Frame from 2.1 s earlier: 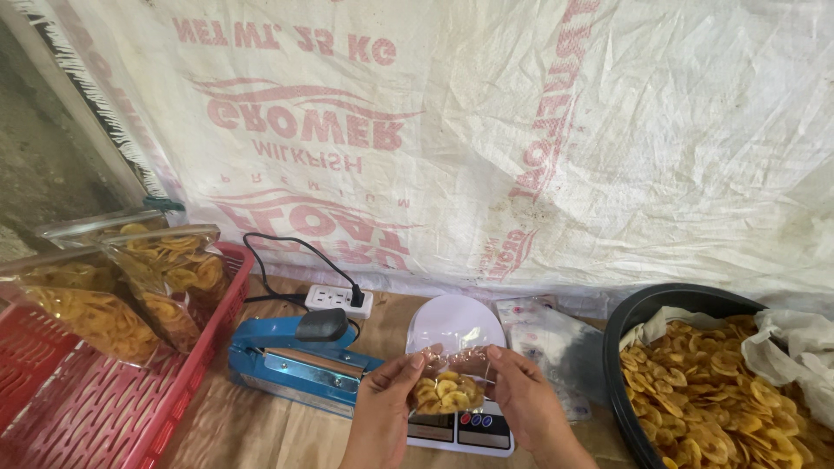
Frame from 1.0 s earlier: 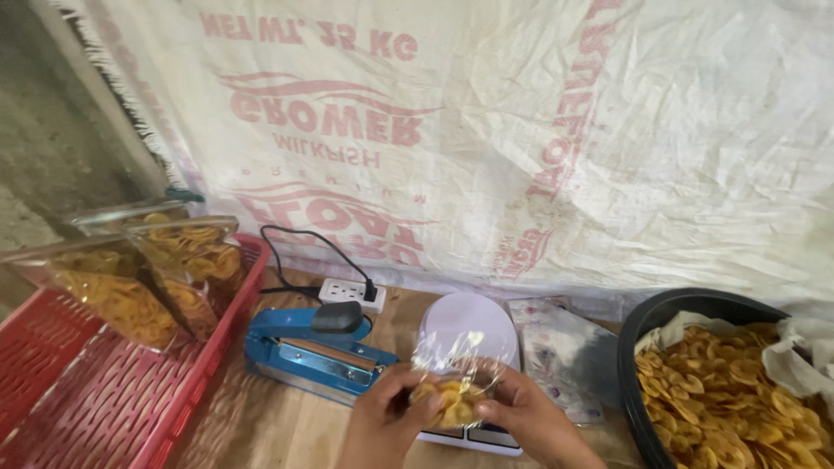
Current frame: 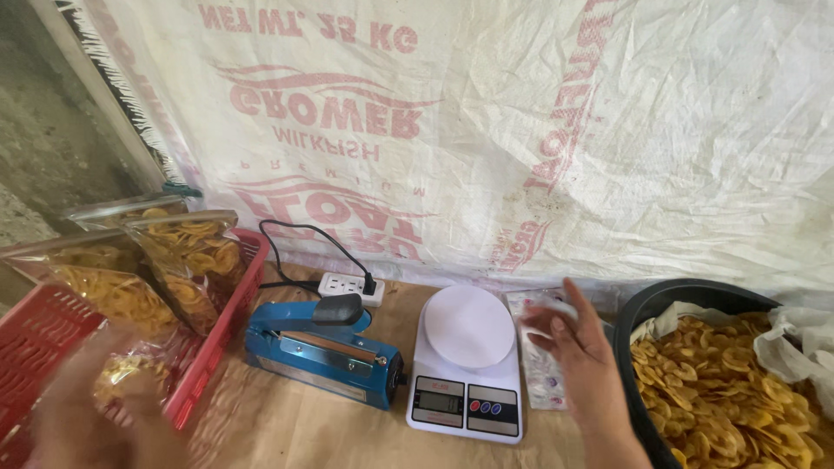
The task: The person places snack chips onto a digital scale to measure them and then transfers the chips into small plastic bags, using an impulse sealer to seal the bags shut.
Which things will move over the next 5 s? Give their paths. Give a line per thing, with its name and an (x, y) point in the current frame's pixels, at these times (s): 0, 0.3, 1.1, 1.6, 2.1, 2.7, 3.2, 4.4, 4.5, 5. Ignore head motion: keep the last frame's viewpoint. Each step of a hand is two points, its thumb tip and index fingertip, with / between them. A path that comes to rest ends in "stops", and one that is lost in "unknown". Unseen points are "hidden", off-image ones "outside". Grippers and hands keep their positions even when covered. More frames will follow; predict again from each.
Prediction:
small clear plastic bag: hidden hidden hidden hidden (551, 359) (547, 354) (525, 355) (546, 348) (551, 346) (539, 332)
left hand: (153, 369)/(134, 349) (403, 404)/(404, 380) (444, 407)/(450, 390) (448, 411)/(453, 395) (462, 413)/(465, 399) (515, 384)/(531, 335) (496, 349)/(496, 355) (515, 352)/(517, 348) (517, 347)/(526, 345) (522, 320)/(534, 310)
right hand: (557, 325)/(547, 300) (545, 370)/(556, 338) (533, 384)/(540, 351) (544, 370)/(557, 348) (542, 394)/(540, 376) (558, 379)/(547, 366) (578, 346)/(563, 335) (575, 360)/(584, 343) (616, 368)/(623, 341) (698, 435)/(691, 401)

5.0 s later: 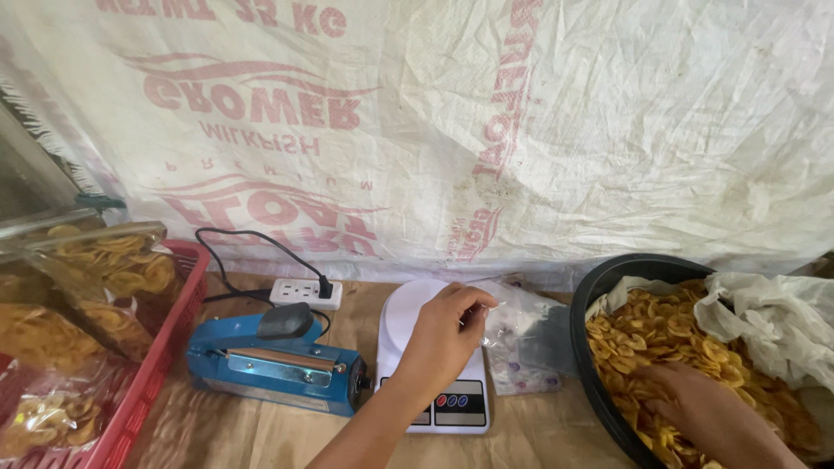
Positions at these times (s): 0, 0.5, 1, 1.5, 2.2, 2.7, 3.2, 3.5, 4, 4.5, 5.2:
small clear plastic bag: (498, 326) (501, 333) (491, 335) (487, 331) (461, 331) (458, 311) (457, 344) (451, 333) (448, 336) (457, 350) (442, 347)
handful of banana chips: (644, 388) (646, 336) (504, 314) (487, 314) hidden hidden hidden hidden hidden hidden hidden
handful of banana chips: hidden hidden hidden hidden hidden hidden hidden (631, 374) (622, 368) (605, 308) (454, 330)
left hand: (481, 315)/(492, 304) (489, 327)/(496, 316) (485, 321)/(487, 305) (474, 312)/(475, 306) (453, 311)/(467, 300) (452, 282)/(463, 277) (459, 312)/(471, 306) (445, 306)/(459, 298) (439, 310)/(453, 301) (460, 326)/(475, 316) (439, 315)/(456, 305)
right hand: (650, 407)/(642, 375) (649, 338)/(653, 326) (509, 318)/(497, 295) (505, 316)/(495, 295) (604, 359)/(594, 320) (642, 382)/(630, 349) (643, 404)/(619, 360) (637, 390)/(618, 357) (618, 375)/(617, 356) (604, 318)/(602, 301) (471, 330)/(457, 305)

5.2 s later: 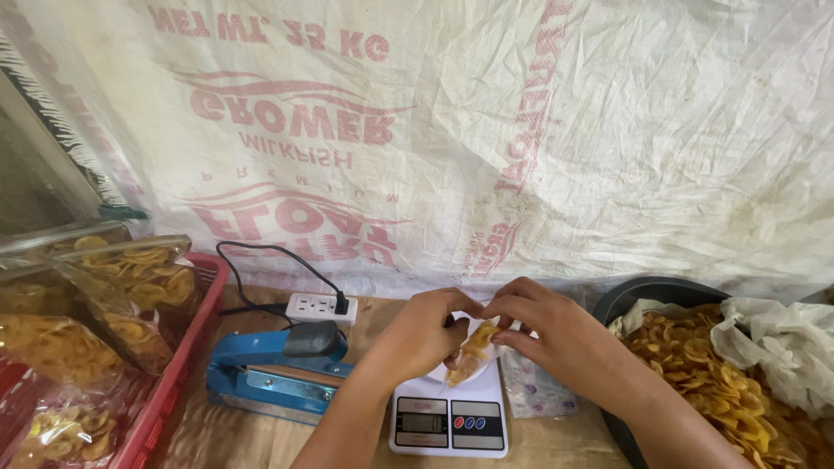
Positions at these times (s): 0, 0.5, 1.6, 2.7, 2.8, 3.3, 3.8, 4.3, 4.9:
small clear plastic bag: (468, 356) (467, 360) (473, 339) (494, 345) (495, 343) (487, 361) (473, 358) (474, 342) (441, 337)
handful of banana chips: hidden hidden hidden (633, 401) (634, 394) (560, 337) (490, 335) hidden hidden
left hand: (464, 325)/(479, 315) (452, 332)/(475, 335) (452, 360)/(458, 355) (490, 319)/(484, 319) (489, 324)/(488, 320) (483, 342)/(492, 327) (468, 334)/(484, 325) (454, 306)/(470, 297) (428, 369)/(447, 353)
right hand: (498, 339)/(483, 314) (508, 355)/(501, 348) (502, 382)/(482, 359) (653, 414)/(635, 394) (647, 402)/(639, 383) (566, 351)/(552, 332) (495, 349)/(485, 333) (498, 322)/(495, 314) (490, 400)/(472, 381)

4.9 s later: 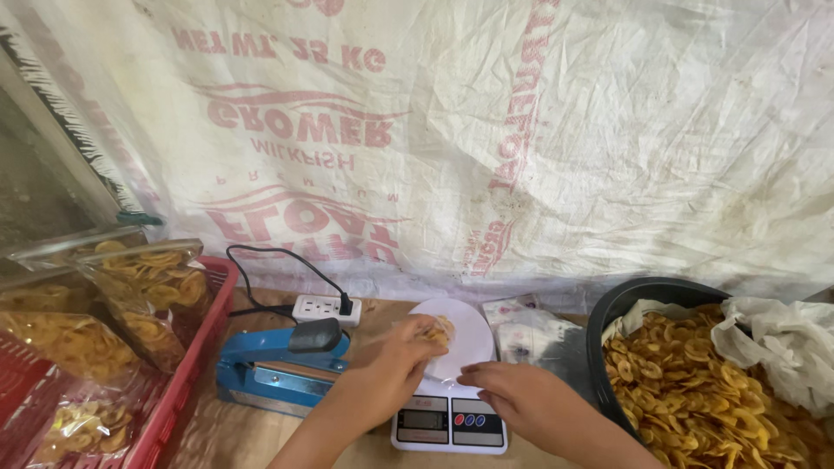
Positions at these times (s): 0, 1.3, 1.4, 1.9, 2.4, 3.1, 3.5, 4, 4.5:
small clear plastic bag: (435, 334) (428, 332) (426, 331) (449, 343) (462, 362) (467, 339) (452, 327) (447, 333) (448, 334)
pinch of banana chips: hidden hidden hidden (637, 391) (619, 363) (468, 335) hidden hidden hidden
left hand: (423, 365)/(441, 350) (414, 398)/(446, 368) (418, 397)/(446, 365) (450, 341)/(449, 337) (456, 333)/(467, 321) (452, 314)/(468, 305) (435, 352)/(455, 342) (418, 382)/(444, 357) (414, 389)/(443, 363)
right hand: (485, 396)/(467, 378) (642, 414)/(641, 391) (648, 410)/(643, 398) (647, 391)/(638, 386) (621, 369)/(619, 356) (495, 332)/(481, 320) (488, 364)/(473, 345) (611, 362)/(605, 340) (593, 365)/(593, 350)

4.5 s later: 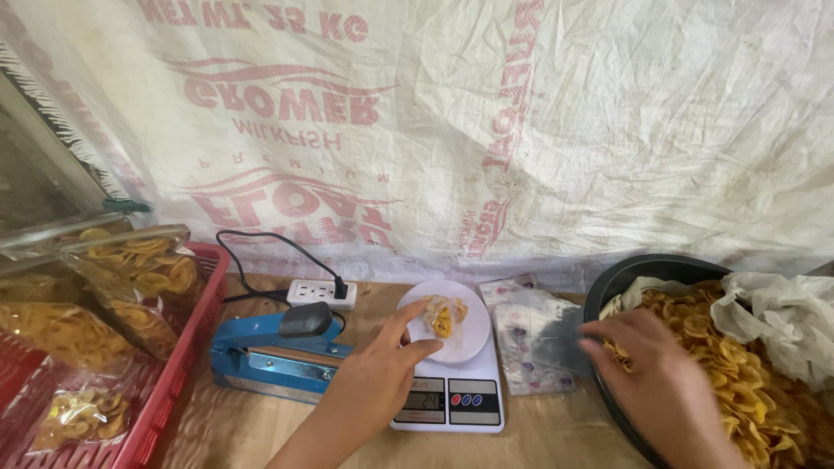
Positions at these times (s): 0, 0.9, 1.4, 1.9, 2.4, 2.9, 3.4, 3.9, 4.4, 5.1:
small clear plastic bag: (443, 318) (484, 365) (486, 385) (465, 363) (465, 328) (469, 319) (489, 324) (468, 341) (461, 349) (441, 351)
pinch of banana chips: (615, 352) (490, 358) hidden hidden hidden hidden hidden hidden hidden hidden
left hand: (409, 373)/(437, 347) (458, 389)/(465, 362) (458, 397)/(447, 371) (449, 351)/(441, 342) (454, 299)/(438, 258) (443, 299)/(428, 264) (451, 319)/(454, 299) (440, 311)/(453, 307) (429, 310)/(447, 318) (408, 312)/(422, 312)
right hand: (590, 347)/(590, 332) (507, 356)/(513, 345) (522, 384)/(528, 369) (512, 358)/(513, 346) (496, 333)/(491, 324) (508, 325)/(501, 310) (516, 299)/(503, 293) (502, 312)/(483, 313) (505, 312)/(482, 311) (466, 358)/(458, 341)

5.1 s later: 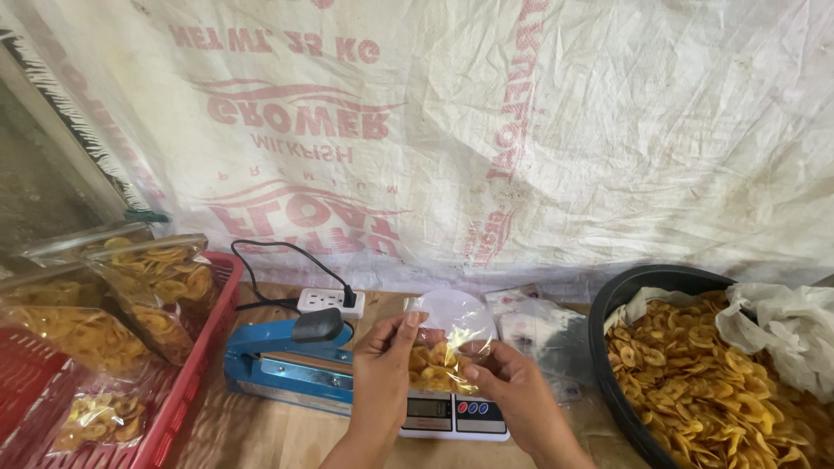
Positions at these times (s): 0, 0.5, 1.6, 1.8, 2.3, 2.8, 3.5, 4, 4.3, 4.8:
small clear plastic bag: (444, 357) (451, 374) (342, 348) (343, 347) (292, 367) (293, 371) (305, 369) (291, 367) (304, 368) (296, 365)
left hand: (412, 318)/(426, 319) (427, 340)/(440, 341) (250, 410)/(263, 390) (263, 402)/(270, 379) (277, 397)/(275, 383) (299, 393)/(278, 382) (299, 388)/(272, 371) (301, 390)/(266, 373) stops
right hand: (469, 364)/(462, 348) (489, 348)/(472, 337) (318, 397)/(291, 376) (326, 402)/(297, 387) (337, 401)/(302, 382) (326, 398)/(306, 379) (334, 409)/(317, 367) (304, 409)/(291, 356) (328, 350)/(328, 325) (316, 366)/(300, 334)

